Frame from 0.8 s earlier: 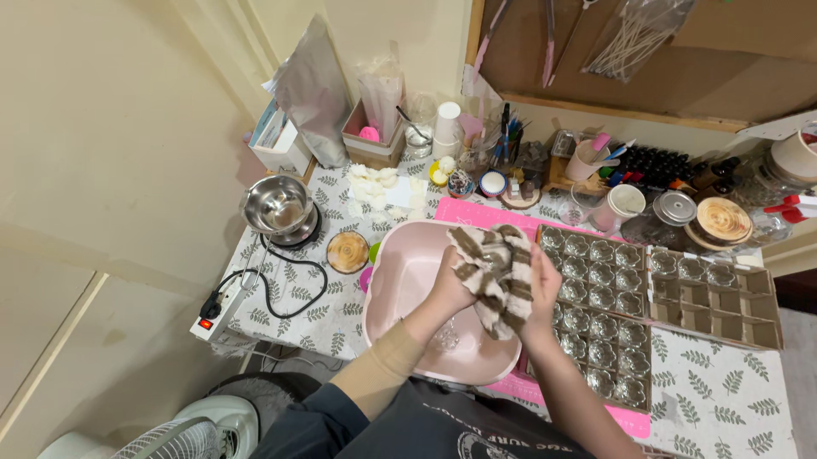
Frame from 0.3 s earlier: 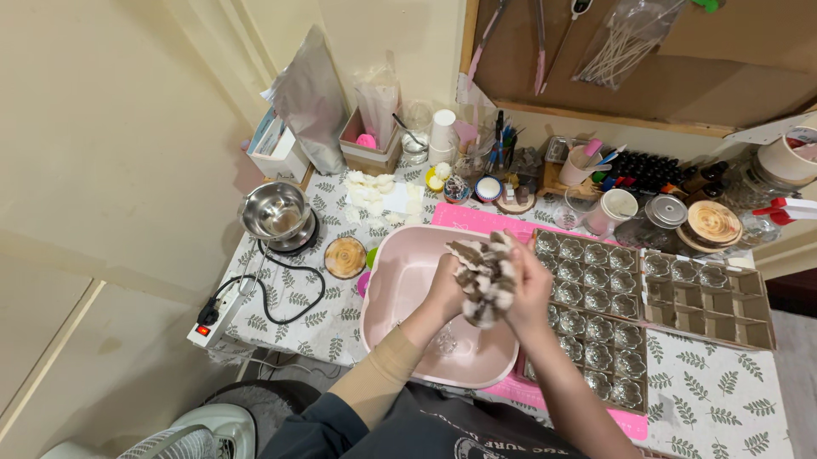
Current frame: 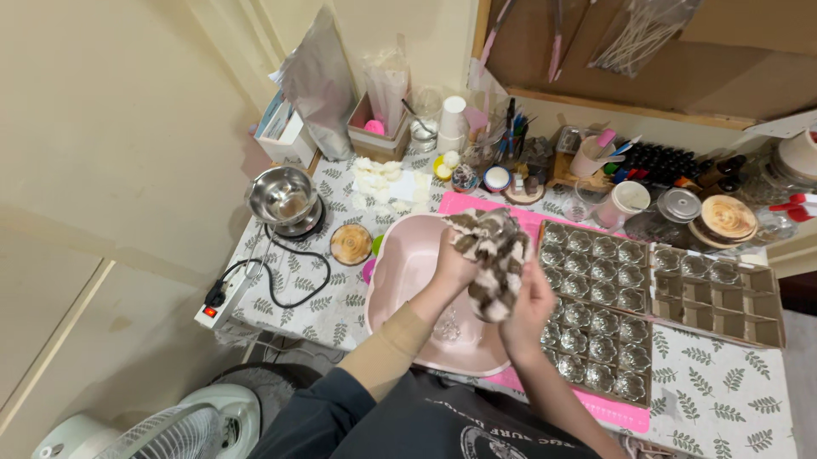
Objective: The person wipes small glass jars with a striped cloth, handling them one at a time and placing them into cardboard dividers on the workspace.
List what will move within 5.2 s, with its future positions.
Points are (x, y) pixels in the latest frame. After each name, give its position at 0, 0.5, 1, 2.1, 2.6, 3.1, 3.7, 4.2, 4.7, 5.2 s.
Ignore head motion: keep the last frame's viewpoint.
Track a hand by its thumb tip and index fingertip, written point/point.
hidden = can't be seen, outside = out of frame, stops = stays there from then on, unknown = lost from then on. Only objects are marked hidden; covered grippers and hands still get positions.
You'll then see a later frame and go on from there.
brown and white striped cloth: (492, 261) (502, 266) (500, 280) (483, 302) (485, 308) (493, 278) (486, 283) (478, 320) (487, 299) (479, 282)
small glass jar: hidden hidden (509, 255) (498, 251) (505, 260) (504, 268) (497, 262) (506, 268) (507, 269) (498, 269)
left hand: (491, 240)/(492, 232) (504, 252)/(503, 228) (510, 273)/(513, 257) (492, 267)/(492, 243) (491, 273)/(491, 243) (490, 267)/(495, 244) (477, 261)/(488, 235) (495, 287)/(497, 255) (488, 280)/(495, 251) (485, 273)/(490, 244)
right hand: (517, 270)/(511, 250) (547, 255)/(538, 230) (527, 259)/(521, 239) (507, 269)/(515, 235) (505, 277)/(513, 236) (521, 248)/(524, 269) (509, 269)/(506, 276) (493, 288)/(499, 245) (513, 265)/(517, 251) (505, 281)/(508, 265)

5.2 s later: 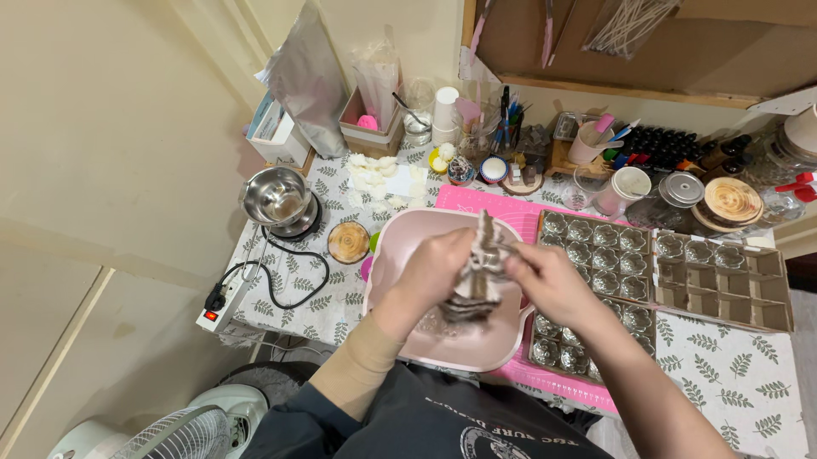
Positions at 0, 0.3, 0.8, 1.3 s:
brown and white striped cloth: (476, 274) (495, 281) (516, 274) (541, 305)
small glass jar: (497, 260) (514, 260) (533, 256) hidden
left hand: (482, 265)/(486, 236) (495, 263)/(503, 240) (521, 255)/(525, 233) (540, 257)/(541, 244)
right hand: (504, 273)/(507, 255) (523, 243)/(520, 250) (543, 253)/(534, 254) (560, 287)/(561, 231)

